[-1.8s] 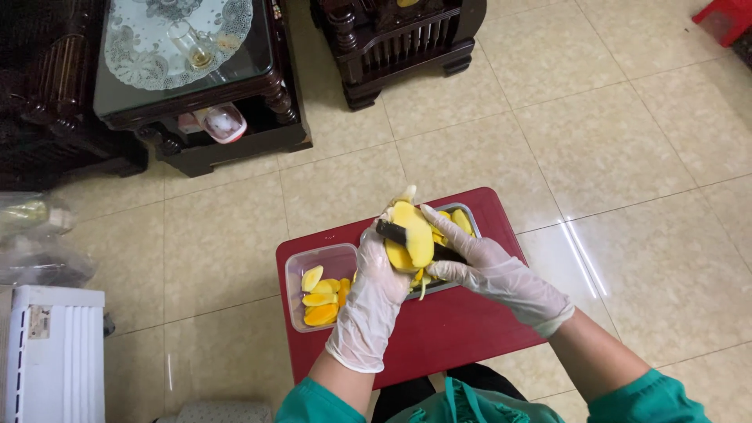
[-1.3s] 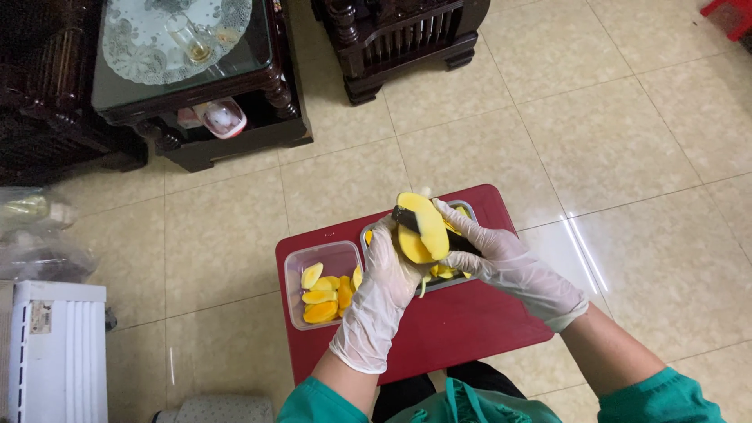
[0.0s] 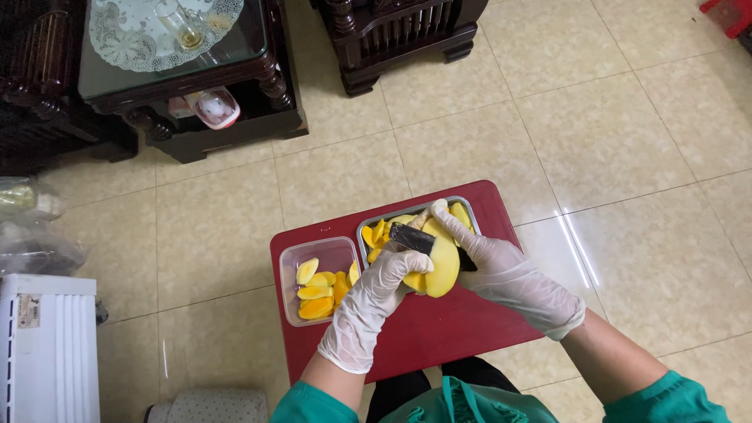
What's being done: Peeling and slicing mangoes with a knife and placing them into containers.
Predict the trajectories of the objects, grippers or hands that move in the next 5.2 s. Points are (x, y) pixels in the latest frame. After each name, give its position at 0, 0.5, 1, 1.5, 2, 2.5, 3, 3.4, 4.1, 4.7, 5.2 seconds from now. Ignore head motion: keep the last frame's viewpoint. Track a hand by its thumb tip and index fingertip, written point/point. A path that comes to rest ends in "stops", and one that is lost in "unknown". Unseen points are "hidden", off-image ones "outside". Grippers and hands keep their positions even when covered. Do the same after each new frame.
dark-bladed knife: (452, 254) (450, 244) (470, 293) (492, 281) (464, 214) (471, 212) (503, 216) (520, 242) (417, 285) (420, 276) (408, 266)
peeled mango: (432, 261) (428, 271) (427, 270) (383, 285) (376, 307) (394, 287) (395, 225) (398, 214) (388, 225) (390, 233) (393, 232)
mango slice: hidden hidden (431, 244) (470, 260) (459, 220) stops
left hand: (440, 258)/(441, 225) (451, 270)/(446, 242) (460, 256)/(425, 220) (375, 266)/(376, 259) (361, 294)/(362, 284) (381, 275)/(386, 256) (364, 209)/(378, 192) (364, 193)/(381, 166) (368, 195)/(382, 201) (372, 200)/(391, 207) (376, 199)/(391, 208)
right hand: (456, 278)/(438, 211) (456, 262)/(432, 213) (433, 255)/(438, 234) (466, 258)/(469, 246) (462, 225)/(457, 209) (467, 220)/(456, 210) (501, 194)/(489, 187) (520, 215)/(494, 198) (394, 311)/(391, 225) (409, 294)/(404, 229) (409, 285)/(399, 218)

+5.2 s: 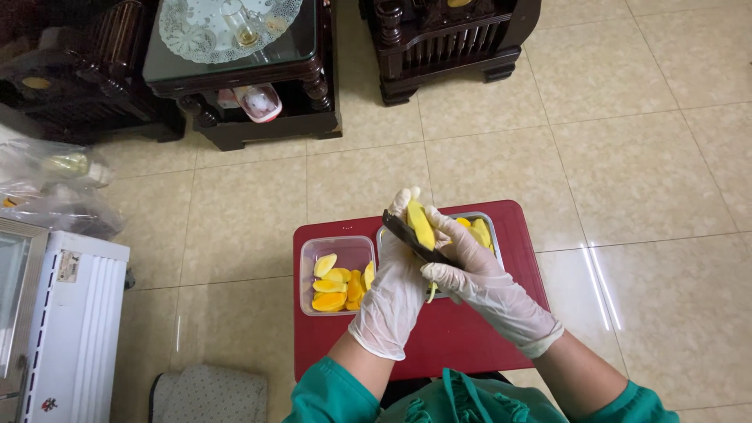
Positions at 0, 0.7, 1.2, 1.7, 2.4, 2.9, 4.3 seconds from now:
dark-bladed knife: (432, 255) (441, 237) (441, 250) (427, 240) (429, 236) (450, 259) (451, 249)
peeled mango: (421, 226) (439, 232) (434, 231) (434, 237) (433, 239) (430, 239) (423, 248)
left hand: (408, 193)/(421, 203) (421, 208)/(433, 184) (461, 249)/(435, 193) (459, 245)/(436, 195) (456, 237)/(447, 197) (446, 234)/(438, 203) (438, 250)/(438, 232)
right hand: (431, 272)/(429, 211) (427, 269)/(436, 204) (431, 264)/(435, 191) (422, 267)/(418, 197) (409, 265)/(425, 189) (404, 281)/(424, 198) (423, 278)/(431, 211)

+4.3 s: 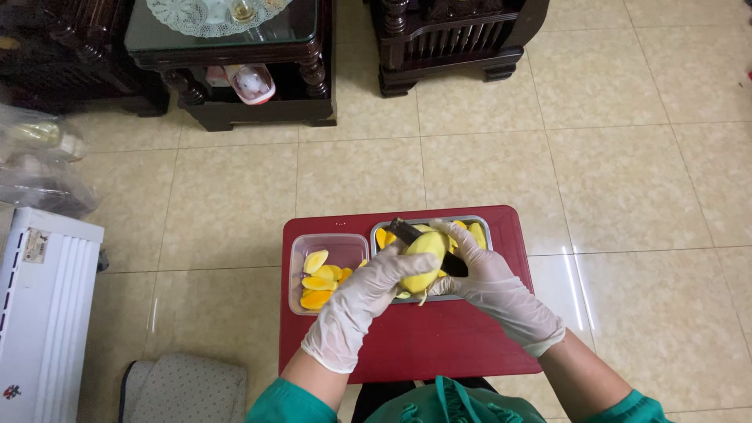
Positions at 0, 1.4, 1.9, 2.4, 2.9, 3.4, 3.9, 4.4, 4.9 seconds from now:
dark-bladed knife: (449, 261) (450, 247) (441, 264) (487, 277) (490, 263) (491, 290) (493, 289) (495, 287) (501, 291)
peeled mango: (422, 260) (415, 251) (416, 275) (406, 294) (396, 304) (405, 300) (412, 302) (417, 305) (406, 295)
greenish mango slice: hidden hidden (433, 280) (491, 262) (488, 243) (488, 251) (488, 254) (489, 252) (489, 260)
left hand: (439, 264)/(437, 243) (431, 258)/(426, 234) (429, 257)/(415, 240) (409, 284)/(409, 275) (398, 291)/(396, 285) (406, 286)/(404, 281) (414, 289)/(412, 282) (420, 292)/(418, 286) (393, 276)/(408, 264)
right hand: (418, 289)/(431, 219) (432, 275)/(440, 212) (410, 266)/(420, 231) (471, 290)/(477, 251) (477, 271)/(486, 246) (484, 282)/(493, 260) (490, 286)/(496, 261) (492, 281)/(498, 260) (497, 277)/(505, 265)

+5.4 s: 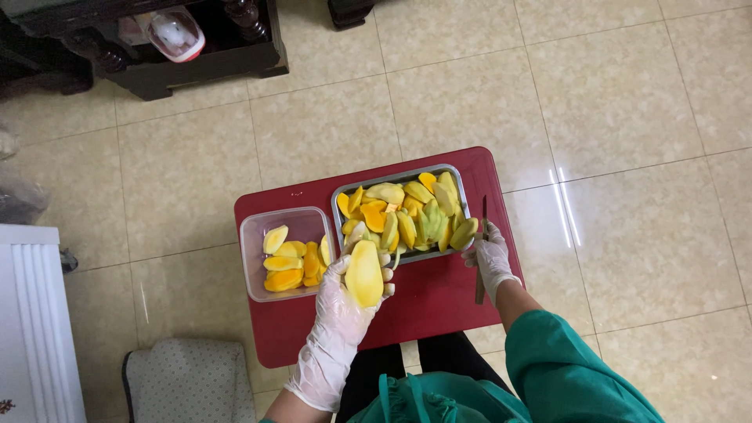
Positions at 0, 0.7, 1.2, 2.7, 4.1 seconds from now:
dark-bladed knife: (482, 249) (472, 223) (475, 230) (462, 195) (379, 268)
peeled mango: (364, 274) (346, 286) (345, 288) (346, 290) (340, 200)
greenish mango slice: (464, 233) (454, 217) (434, 210) stops
left hand: (347, 256)/(357, 238) (331, 272)/(345, 246) (330, 273)/(348, 256) (330, 275)/(350, 260) (313, 168)/(339, 148)
right hand: (477, 241)/(486, 222) (460, 231)/(471, 222) (472, 245)/(480, 221) (453, 206)/(461, 177) (371, 294)/(365, 217)

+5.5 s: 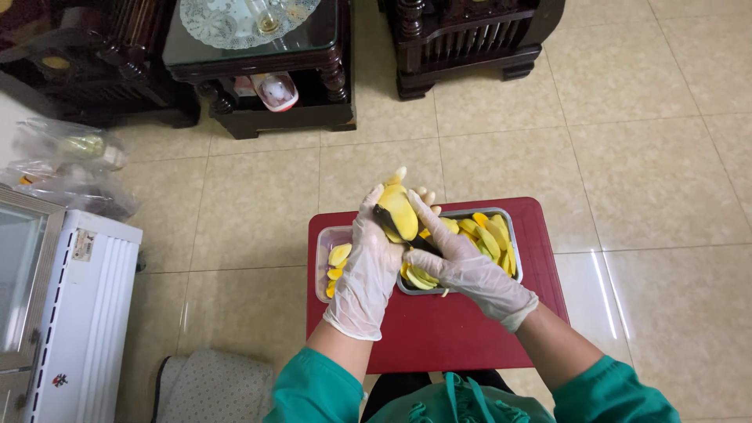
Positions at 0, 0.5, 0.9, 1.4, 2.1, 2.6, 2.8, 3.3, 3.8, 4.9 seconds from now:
dark-bladed knife: (423, 243) (420, 239) (419, 228) (419, 231) (418, 229) (423, 226) (421, 226) (426, 229) (426, 226) (426, 233)
peeled mango: (397, 214) (402, 224) (401, 212) (402, 212) (404, 215) (412, 219) (414, 223) (418, 226) (416, 229) (414, 242)
left hand: (380, 185)/(399, 175) (375, 190)/(397, 179) (425, 220)/(394, 180) (416, 228)/(405, 187) (415, 242)/(397, 185) (420, 245)/(406, 191) (419, 246)/(409, 195) (424, 243)/(413, 199) (418, 244)/(405, 195) (413, 258)/(423, 226)
right hand: (398, 261)/(402, 197) (405, 261)/(403, 200) (401, 248)/(402, 184) (409, 259)/(408, 195) (425, 252)/(410, 190) (434, 249)/(410, 184) (426, 248)/(408, 188) (419, 259)/(415, 191) (425, 252)/(410, 187) (428, 253)/(420, 217)

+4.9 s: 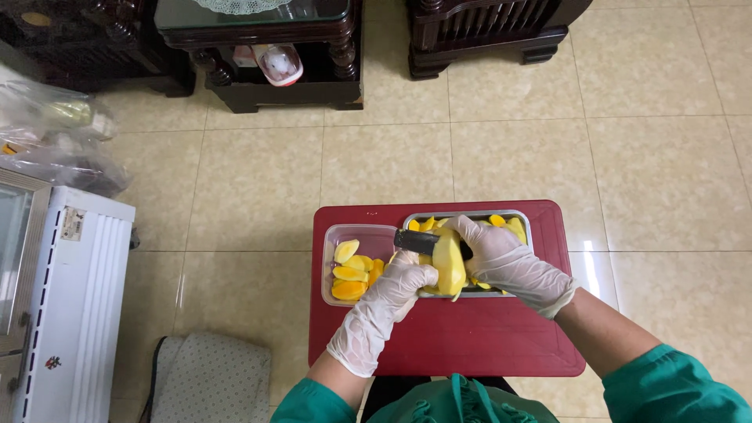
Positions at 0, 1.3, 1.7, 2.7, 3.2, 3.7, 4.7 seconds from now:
dark-bladed knife: (454, 248) (445, 263) (441, 267) (455, 259) (460, 265) (480, 279) (513, 316)
peeled mango: (444, 263) (414, 272) (416, 286) (434, 261) (439, 266) (450, 264) (450, 264)
pale yellow mango slice: (451, 258) (424, 269) (427, 273) (362, 264) stops
left hand: (443, 280)/(455, 245) (425, 262)/(418, 245) (428, 268)/(415, 259) (437, 274)/(427, 251) (442, 269)/(431, 261) (438, 279)/(431, 257) (375, 279)/(378, 299)
right hand: (455, 270)/(447, 229) (420, 281)/(433, 236) (436, 281)/(435, 246) (447, 265)/(454, 239) (450, 269)/(457, 250) (468, 266)/(478, 252) (503, 316)/(531, 293)

